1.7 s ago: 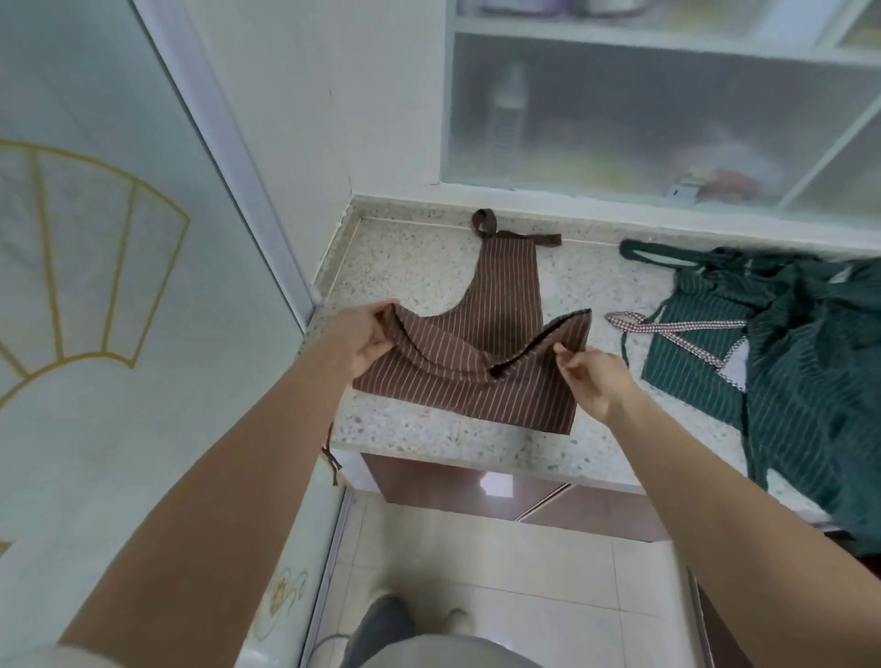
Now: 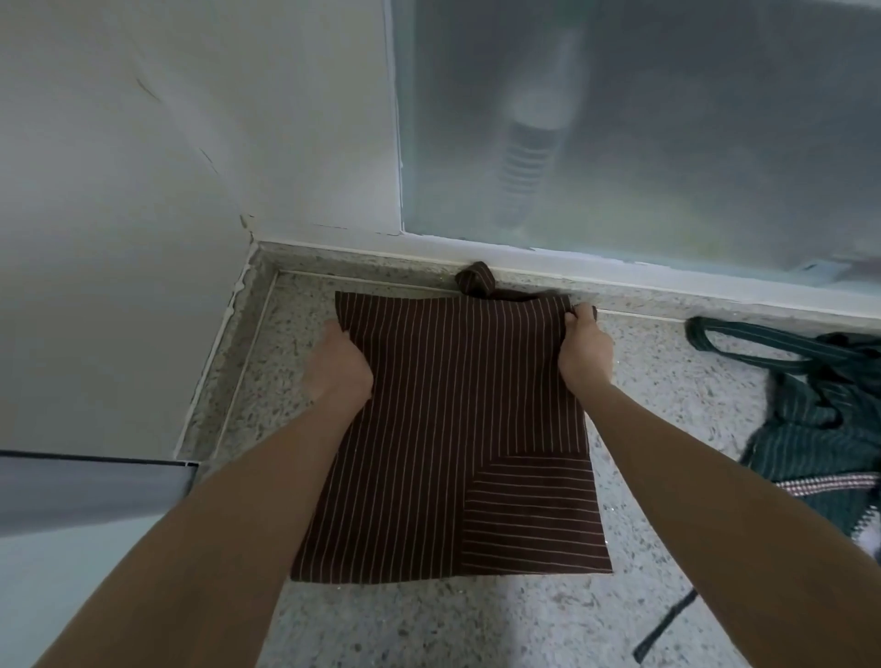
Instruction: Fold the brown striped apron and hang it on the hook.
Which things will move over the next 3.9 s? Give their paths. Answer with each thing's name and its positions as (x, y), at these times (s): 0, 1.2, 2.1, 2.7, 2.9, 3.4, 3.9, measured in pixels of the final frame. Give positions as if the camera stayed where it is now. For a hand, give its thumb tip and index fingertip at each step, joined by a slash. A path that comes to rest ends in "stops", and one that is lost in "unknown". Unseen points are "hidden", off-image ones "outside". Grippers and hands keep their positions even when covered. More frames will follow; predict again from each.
left hand: (355, 356)/(327, 327) (503, 463)/(509, 369) (533, 554)/(526, 437) (427, 547)/(419, 481) (382, 530)/(369, 475) (340, 532)/(298, 533) (343, 510)/(318, 516)
right hand: (577, 314)/(572, 322) (565, 470)/(574, 469) (572, 562)/(564, 473) (537, 548)/(557, 479) (521, 542)/(519, 466) (440, 566)/(479, 458) (440, 566)/(475, 459)

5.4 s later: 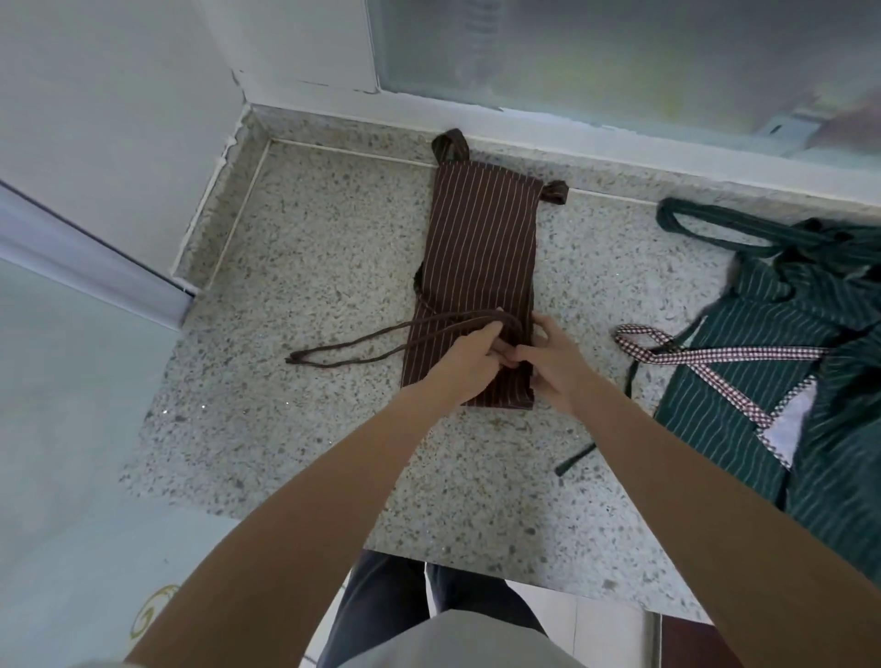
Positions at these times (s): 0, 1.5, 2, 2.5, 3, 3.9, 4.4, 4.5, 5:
left hand: (491, 355)/(496, 331) (475, 386)/(479, 295) (462, 360)/(480, 277) (481, 367)/(492, 276) (484, 363)/(438, 263) (494, 381)/(481, 314) (471, 307)/(471, 261) (466, 334)/(459, 263) (472, 221)/(428, 200)
right hand: (505, 353)/(518, 316) (633, 296)/(657, 299) (508, 262)/(518, 270) (517, 262)/(538, 238) (509, 353)/(537, 363) (526, 349)/(524, 367) (505, 330)/(521, 275) (476, 349)/(498, 278) (478, 365)/(514, 265)

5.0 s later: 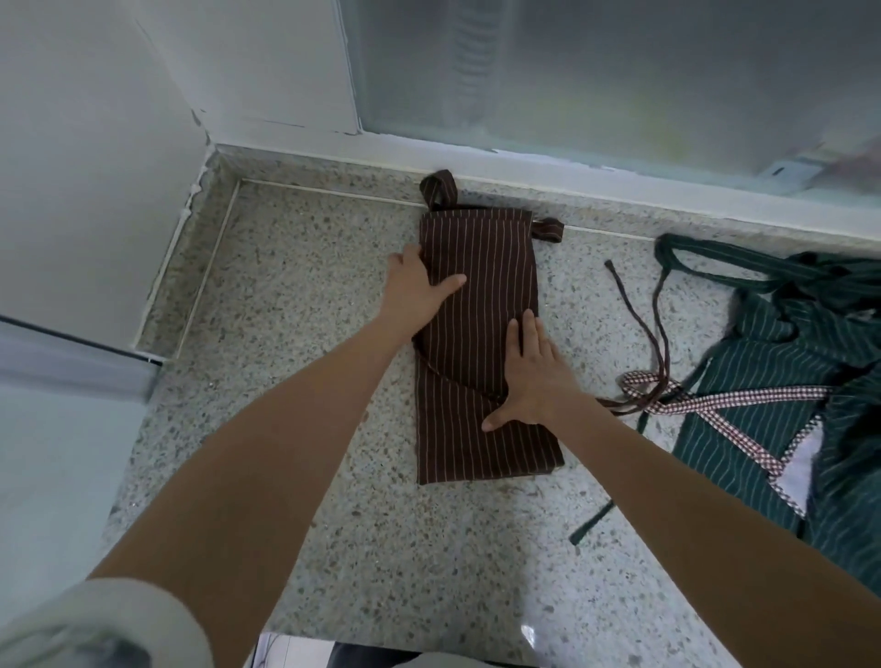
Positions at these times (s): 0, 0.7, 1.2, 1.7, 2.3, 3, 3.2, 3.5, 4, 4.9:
brown striped apron: (480, 344) (483, 344) (498, 399) (484, 418) (483, 425) (480, 432) (478, 436) (475, 449) (475, 450) (472, 428)
left hand: (469, 273)/(419, 247) (498, 245)/(501, 227) (470, 402)/(483, 375) (422, 455)/(461, 430) (457, 485)/(474, 456) (425, 515)/(459, 503) (442, 510)/(481, 499) (450, 520)/(492, 518) (424, 512)/(469, 517) (453, 488)/(459, 390)
right hand: (482, 426)/(515, 315) (479, 426)/(511, 317) (532, 408)/(538, 401) (558, 396)/(535, 392) (530, 426)/(539, 369) (522, 428)/(559, 371) (519, 431)/(520, 405) (577, 445)/(514, 458) (550, 539)/(540, 555) (488, 475)/(479, 374)

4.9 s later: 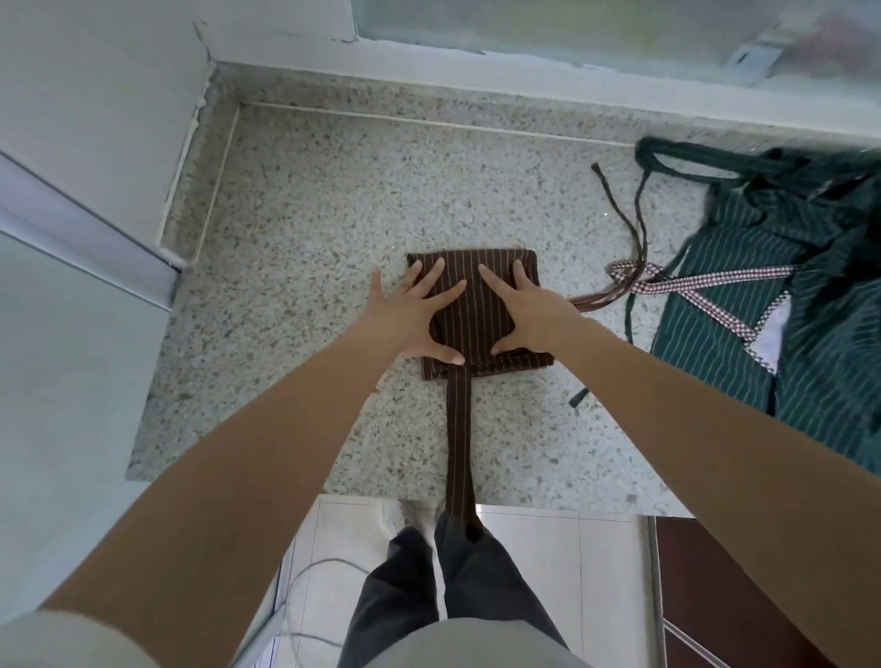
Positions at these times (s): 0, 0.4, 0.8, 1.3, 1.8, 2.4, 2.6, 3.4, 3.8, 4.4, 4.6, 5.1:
brown striped apron: (476, 310) (479, 311) (480, 314) (488, 314) (516, 321) (508, 330) (500, 336) (491, 330) (484, 331) (470, 314) (494, 322) (506, 326)
left hand: (462, 360)/(462, 277) (463, 328)/(394, 298) (458, 317)/(437, 321) (466, 281)/(463, 269) (466, 332)/(491, 325) (473, 382)/(515, 359) (487, 392)/(518, 356) (484, 335)/(478, 288) (486, 335)/(431, 292) (463, 301)/(442, 299) (472, 298)/(453, 272) (513, 311)/(484, 309)
right hand: (493, 351)/(480, 260) (498, 356)/(484, 267) (497, 357)/(490, 269) (506, 347)/(515, 264) (530, 322)/(536, 314) (554, 320)/(555, 279) (513, 337)/(510, 299) (511, 332)/(490, 290) (516, 336)/(487, 290) (473, 334)/(469, 288) (513, 280)/(491, 296) (514, 288)/(506, 302)

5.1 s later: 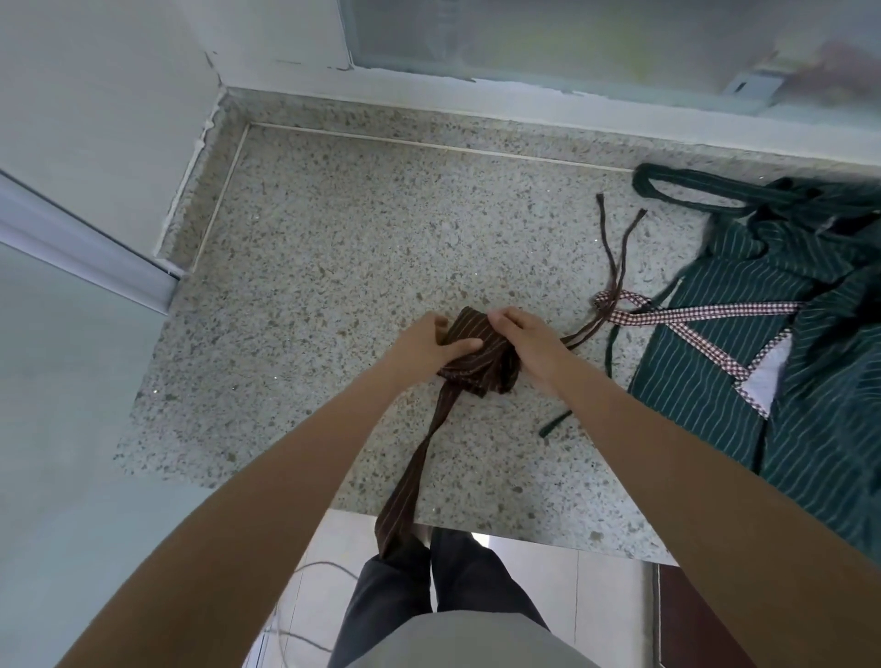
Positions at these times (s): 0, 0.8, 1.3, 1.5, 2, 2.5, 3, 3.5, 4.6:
brown striped apron: (476, 350) (425, 235) (423, 224) (407, 208) (392, 181) (379, 147) (427, 226) (409, 110) (431, 235)
left hand: (481, 336)/(457, 331) (438, 231)/(405, 192) (442, 259)/(437, 222) (423, 237)/(418, 216) (409, 200)/(405, 182) (400, 158)/(397, 154) (414, 253)/(425, 186) (410, 163)/(428, 127) (410, 263)/(425, 220)
right hand: (486, 312)/(477, 326) (446, 233)/(446, 248) (462, 200)/(447, 243) (482, 240)/(459, 258) (478, 234)/(463, 252) (467, 234)/(454, 258) (430, 170)/(445, 186) (453, 175)/(433, 180) (456, 166)/(456, 168)

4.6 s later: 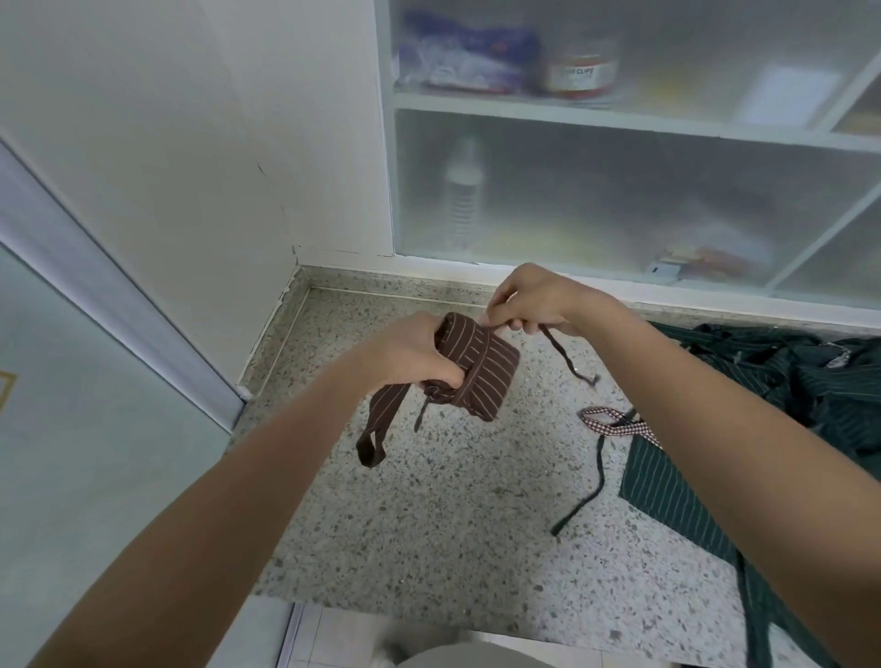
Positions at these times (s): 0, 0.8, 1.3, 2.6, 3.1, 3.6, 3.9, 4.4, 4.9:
brown striped apron: (474, 366) (447, 327) (441, 335) (419, 427) (430, 420) (428, 416) (426, 406) (426, 394) (443, 395)
left hand: (463, 383)/(472, 358) (454, 342)/(452, 335) (443, 343)/(421, 349) (421, 379)/(413, 386) (429, 370)/(424, 373) (434, 361)/(435, 355) (438, 353)/(407, 326) (431, 353)/(425, 336) (426, 357)/(436, 353)
right hand: (486, 326)/(487, 328) (460, 373)/(454, 376) (465, 352)/(465, 359) (470, 344)/(475, 342) (422, 369)/(424, 365) (432, 367)/(424, 362) (427, 340)/(431, 356) (436, 359)/(432, 351) (437, 346)/(433, 341)

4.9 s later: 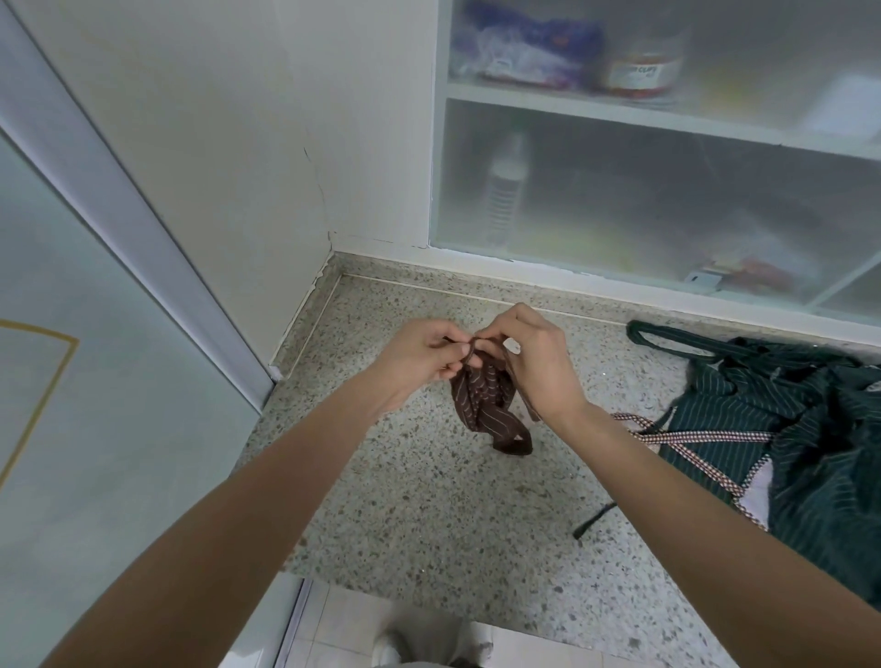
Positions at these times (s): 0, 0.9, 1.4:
brown striped apron: (483, 390) (467, 374) (484, 377)
left hand: (469, 351)/(480, 347) (438, 323)/(442, 338) (469, 340)/(466, 346)
right hand: (480, 340)/(476, 335) (501, 344)/(506, 354) (482, 332)/(487, 337)

